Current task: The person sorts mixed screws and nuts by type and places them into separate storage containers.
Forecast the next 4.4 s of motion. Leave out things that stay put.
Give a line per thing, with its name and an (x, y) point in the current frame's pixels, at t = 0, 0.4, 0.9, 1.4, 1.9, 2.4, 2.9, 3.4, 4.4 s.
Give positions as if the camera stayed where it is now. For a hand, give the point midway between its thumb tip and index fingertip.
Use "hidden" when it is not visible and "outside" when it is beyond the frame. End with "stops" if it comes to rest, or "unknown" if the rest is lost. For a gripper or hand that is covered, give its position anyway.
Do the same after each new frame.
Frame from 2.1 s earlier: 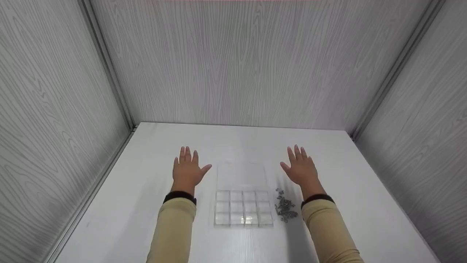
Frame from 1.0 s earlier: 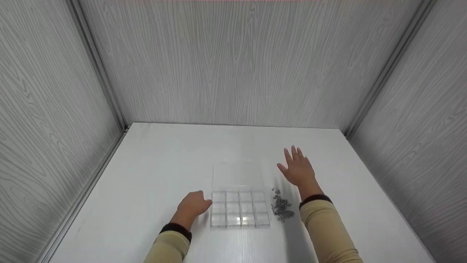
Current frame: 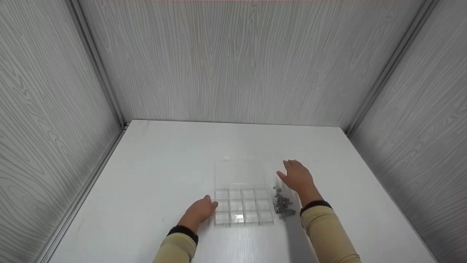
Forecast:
small metal screw: hidden hidden hidden hidden hidden hidden (268, 190) (259, 193) (259, 196)
right hand: (278, 164) (278, 188) unknown

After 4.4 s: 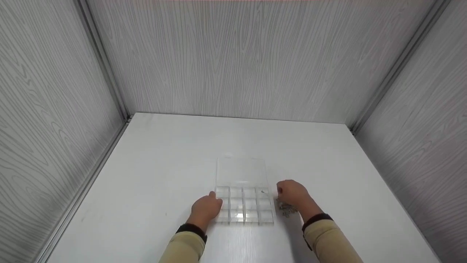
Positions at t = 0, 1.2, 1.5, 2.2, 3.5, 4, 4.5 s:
small metal screw: hidden (277, 194) (272, 189) (252, 188) (248, 193) stops
right hand: (277, 191) (276, 193) (271, 187) (251, 185) (276, 190) (277, 196) (276, 195)

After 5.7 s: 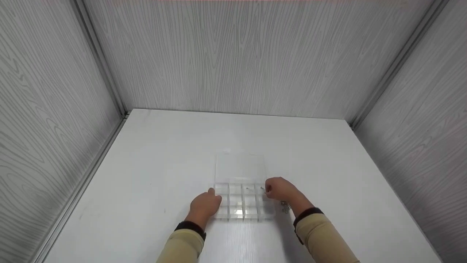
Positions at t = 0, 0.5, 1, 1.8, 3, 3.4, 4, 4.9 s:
small dark metal fastener: hidden hidden hidden (276, 193) (254, 193) stops

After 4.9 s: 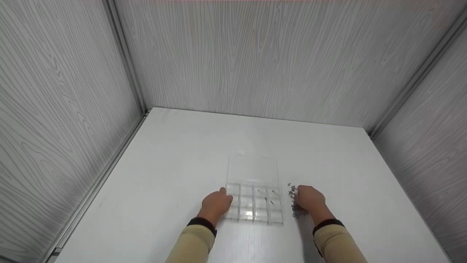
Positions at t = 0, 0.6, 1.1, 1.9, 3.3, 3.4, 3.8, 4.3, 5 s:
metal screw: hidden (297, 192) (292, 189) (279, 191) (274, 191) (274, 191) (274, 191) (274, 191) hidden
metal screw: hidden hidden hidden hidden hidden hidden (292, 196) (286, 192) (276, 190)
right hand: (295, 196) (294, 193) (291, 188) (278, 188) (292, 198) (292, 198) (292, 197) (284, 188) (275, 186)

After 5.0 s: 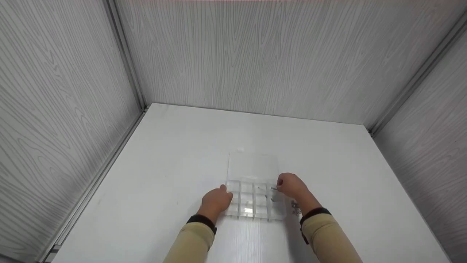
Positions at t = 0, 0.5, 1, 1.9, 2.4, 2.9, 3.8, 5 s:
metal screw: hidden hidden hidden (293, 195) (290, 189) (275, 184) (276, 189) hidden

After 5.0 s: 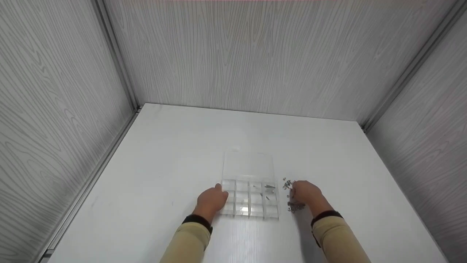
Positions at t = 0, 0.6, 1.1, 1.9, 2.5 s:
long metal screw: (292, 191) (290, 184) (267, 178) (256, 185) (258, 183)
right hand: (291, 194) (289, 186) (266, 177) (256, 182) (266, 180)

